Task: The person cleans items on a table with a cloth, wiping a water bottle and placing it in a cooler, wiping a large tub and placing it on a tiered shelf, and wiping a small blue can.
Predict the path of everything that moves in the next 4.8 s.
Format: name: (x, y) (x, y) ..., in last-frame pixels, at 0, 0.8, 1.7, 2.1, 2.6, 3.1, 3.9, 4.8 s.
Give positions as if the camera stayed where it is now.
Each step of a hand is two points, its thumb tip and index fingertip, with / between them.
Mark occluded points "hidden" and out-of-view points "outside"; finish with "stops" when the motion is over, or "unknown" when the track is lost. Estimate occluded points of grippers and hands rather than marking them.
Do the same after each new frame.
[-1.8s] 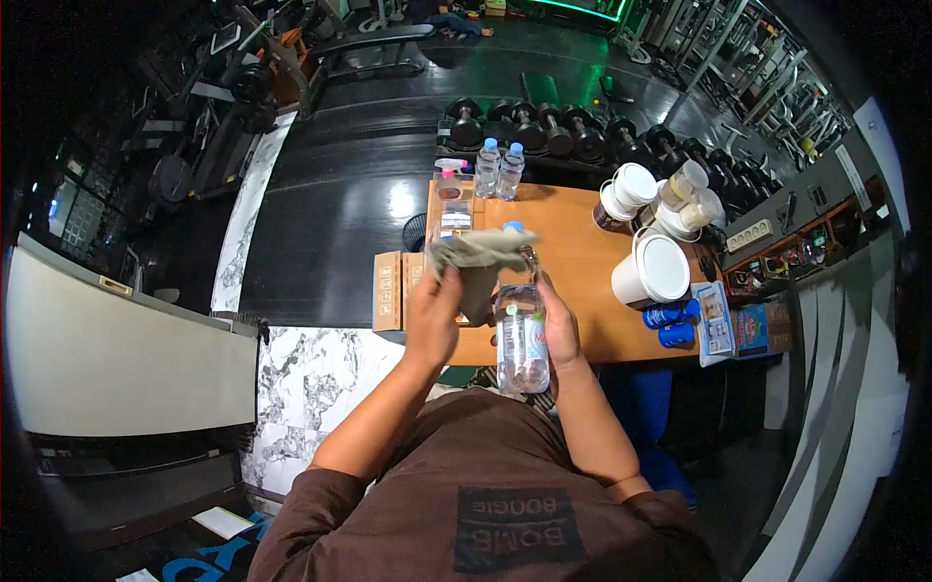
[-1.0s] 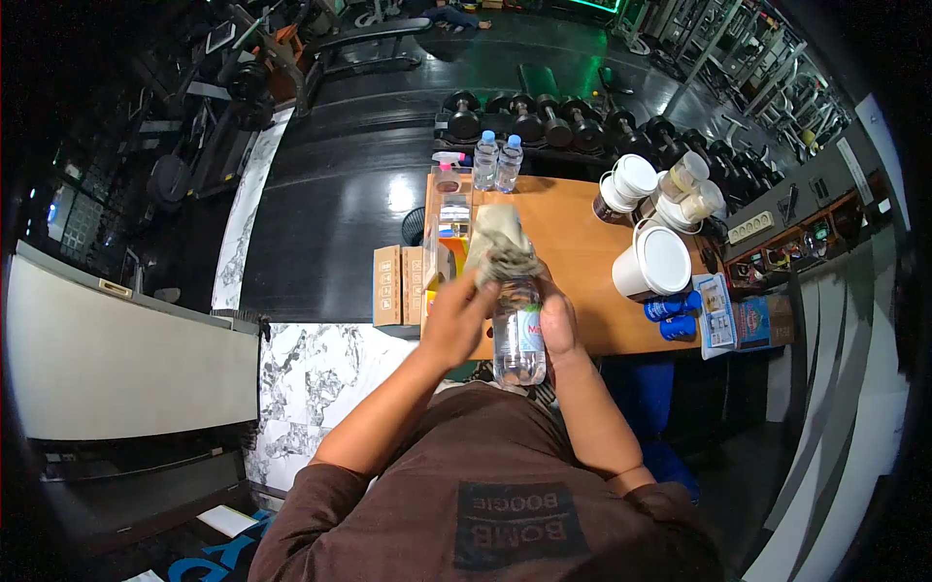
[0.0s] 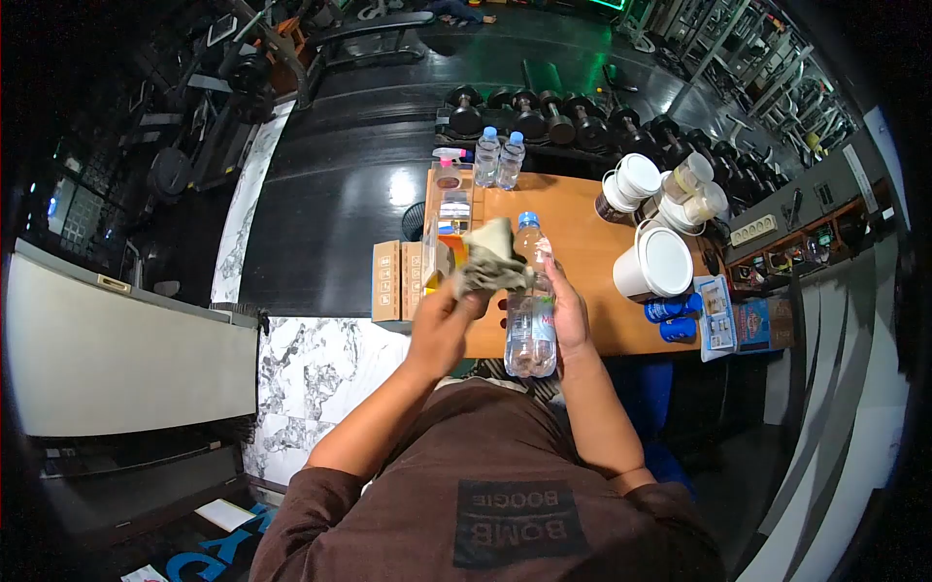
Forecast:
beige cloth: (491, 259) (516, 324) (450, 291) (425, 251) (495, 224) (486, 221) (514, 254) (497, 237)
clear water bottle with blue cap: (530, 303) (540, 280) (541, 283) (526, 294) (511, 316) (504, 317) (522, 311) (512, 314)
left hand: (476, 289)/(485, 269) (492, 355)/(509, 330) (411, 285)/(431, 268) (398, 246)/(412, 232) (487, 259)/(497, 221) (473, 247)/(481, 222) (497, 296)/(506, 265) (489, 269)/(495, 245)
right hand: (550, 260)/(520, 260) (560, 250)/(539, 250) (556, 251)/(527, 249) (549, 259)/(505, 263) (531, 269)/(493, 275) (521, 275)/(489, 275) (546, 264)/(523, 247) (532, 275)/(515, 255)

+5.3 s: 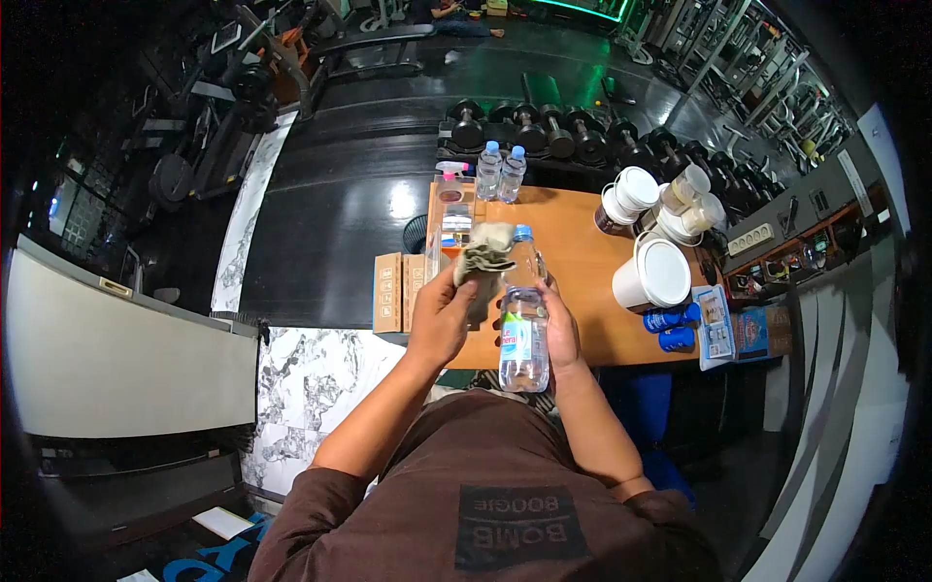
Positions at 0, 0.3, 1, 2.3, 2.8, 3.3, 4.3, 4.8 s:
beige cloth: (485, 256) (513, 288) (479, 283) (514, 298) (540, 310) (465, 309) (518, 252) (511, 254)
clear water bottle with blue cap: (523, 313) (530, 312) (526, 311) (543, 297) (548, 281) (562, 294) (529, 328) (524, 324)
left hand: (475, 274)/(487, 257) (495, 316)/(502, 297) (466, 272)/(481, 263) (517, 336)/(521, 310) (523, 351)/(550, 314) (439, 291)/(463, 286) (495, 284)/(509, 253) (493, 284)/(507, 246)
right hand: (546, 276)/(521, 274) (553, 273)/(533, 262) (547, 277)/(528, 271) (560, 266)/(544, 258) (570, 268)/(553, 264) (585, 265)/(551, 263) (552, 283)/(507, 292) (544, 282)/(512, 273)

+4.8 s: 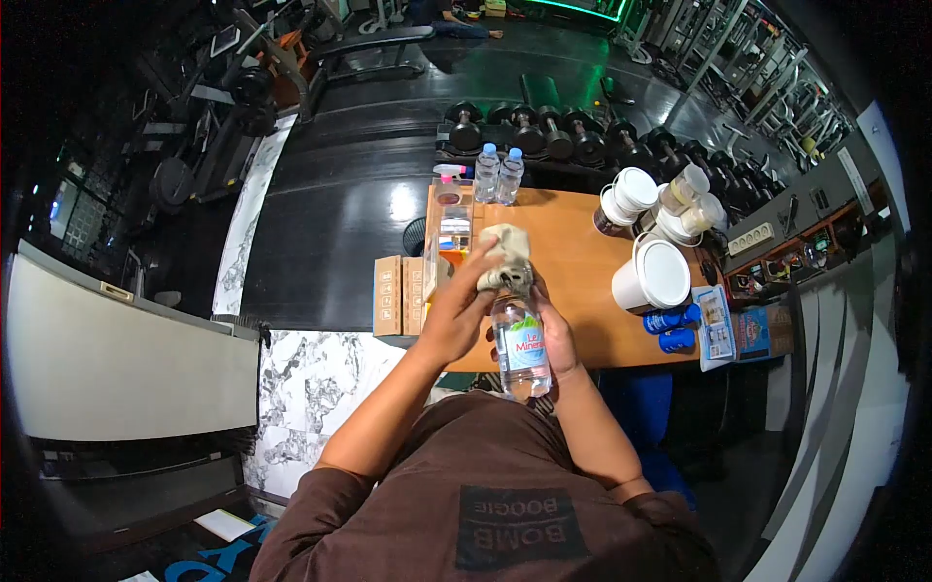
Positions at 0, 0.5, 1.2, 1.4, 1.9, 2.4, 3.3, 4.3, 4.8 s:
beige cloth: (505, 258) (497, 246) (530, 294) (524, 305) (533, 335) (544, 325) (492, 275) (438, 285) (361, 314)
clear water bottle with blue cap: (520, 327) (517, 326) (530, 315) (533, 312) (543, 288) (552, 275) (549, 281) (497, 305) (450, 299)
left hand: (489, 288)/(502, 250) (480, 276)/(485, 244) (510, 344)/(537, 309) (491, 329)/(507, 306) (505, 371)/(526, 344) (517, 372)/(548, 339) (500, 298)/(502, 282) (424, 257)/(441, 256) (353, 269)/(375, 281)
right hand: (539, 285)/(507, 276) (538, 285)/(500, 288) (550, 284)/(536, 261) (563, 280)/(542, 260) (563, 275)/(546, 265) (575, 269)/(558, 260) (574, 259)/(578, 254) (527, 276)/(492, 279) (471, 291)/(456, 276)

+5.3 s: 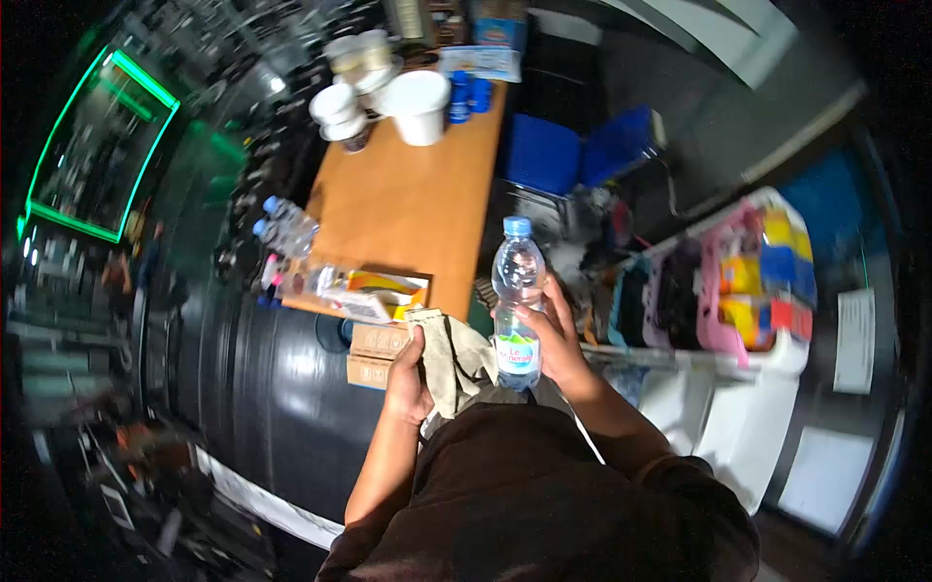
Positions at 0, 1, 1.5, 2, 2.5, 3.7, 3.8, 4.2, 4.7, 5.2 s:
beige cloth: (451, 361) (572, 424) (555, 426) (539, 434) (542, 433) (538, 408) (522, 405) (456, 353) (406, 291) (384, 258)
clear water bottle with blue cap: (517, 306) (610, 423) (612, 397) hidden hidden hidden hidden hidden hidden hidden
left hand: (415, 326)/(443, 321) (569, 401)/(578, 408) (548, 405)/(557, 413) (533, 414)/(540, 421) (539, 413)/(544, 421) (513, 384)/(539, 385) (492, 384)/(520, 379) (416, 341)/(442, 327) (371, 289)/(387, 274) (359, 277)/(369, 261)
right hand: (519, 306)/(525, 266) (598, 424)/(624, 414) (603, 396)/(624, 388) (620, 384)/(641, 397) (619, 382)/(639, 401) (578, 375)/(583, 364) (576, 369)/(578, 355) (507, 300)/(506, 288) (440, 214)/(444, 206) (336, 189)/(333, 177)

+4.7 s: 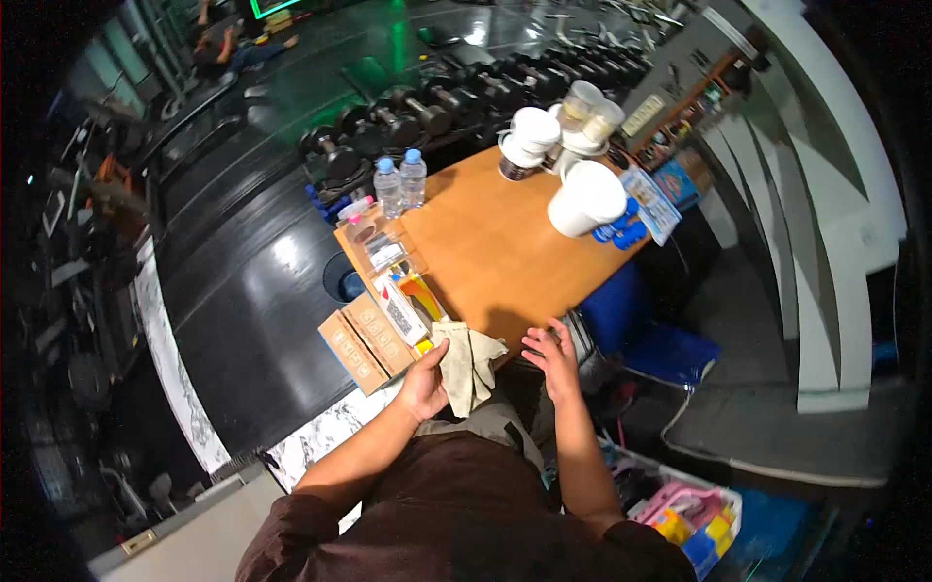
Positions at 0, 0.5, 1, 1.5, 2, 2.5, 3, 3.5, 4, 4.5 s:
beige cloth: (467, 364) (472, 318) (471, 358) (471, 373) (456, 369) (399, 353) (475, 356) (439, 370) (439, 345) (449, 322)
clear water bottle with blue cap: (412, 179) (412, 179) (410, 181) (425, 188) (495, 255) (491, 365) (483, 412) (476, 418) (476, 406) (481, 399)
left hand: (443, 336)/(464, 334) (441, 314)/(456, 304) (442, 368)/(448, 351) (443, 386)/(449, 370) (410, 374)/(425, 348) (353, 357)/(374, 323) (471, 364)/(459, 354) (429, 370)/(434, 356) (428, 349)/(434, 336) (449, 325)/(449, 319)
right hand: (543, 328)/(546, 317) (479, 205)/(483, 189) (408, 190)/(412, 153) (416, 192)/(421, 170) (491, 251)/(486, 233) (510, 337)/(465, 369) (490, 370)/(453, 413) (475, 379)/(439, 422) (475, 371)/(441, 406) (487, 366)/(448, 393)

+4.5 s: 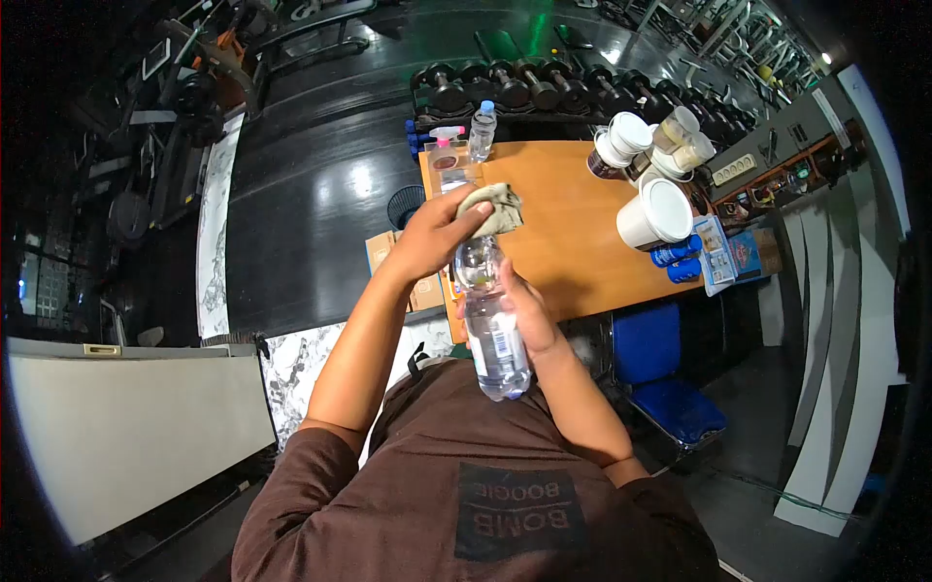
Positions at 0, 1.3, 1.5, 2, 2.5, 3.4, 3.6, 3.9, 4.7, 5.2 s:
beige cloth: (494, 210) (486, 218) (495, 180) (489, 219) (508, 234) (517, 228) (530, 263) (491, 227) (522, 258) (525, 262)
clear water bottle with blue cap: (491, 313) (511, 273) (504, 276) (515, 271) (508, 287) (510, 283) (523, 275) stops
left hand: (493, 209)/(494, 210) (454, 216)/(461, 188) (479, 199)/(488, 167) (464, 220)/(472, 193) (496, 254)/(516, 216) (495, 247)/(521, 206) (503, 295)/(535, 257) (480, 255)/(500, 218) (501, 279)/(524, 247) (497, 289)/(533, 249)
right hand: (511, 257)/(465, 278) (545, 218)/(488, 235) (528, 221)/(476, 249) (541, 220)/(492, 229) (517, 256)/(492, 242) (528, 242)/(500, 229) (550, 231)/(511, 229) (554, 227)/(505, 236) (550, 226)/(516, 221) (552, 229)/(512, 226)

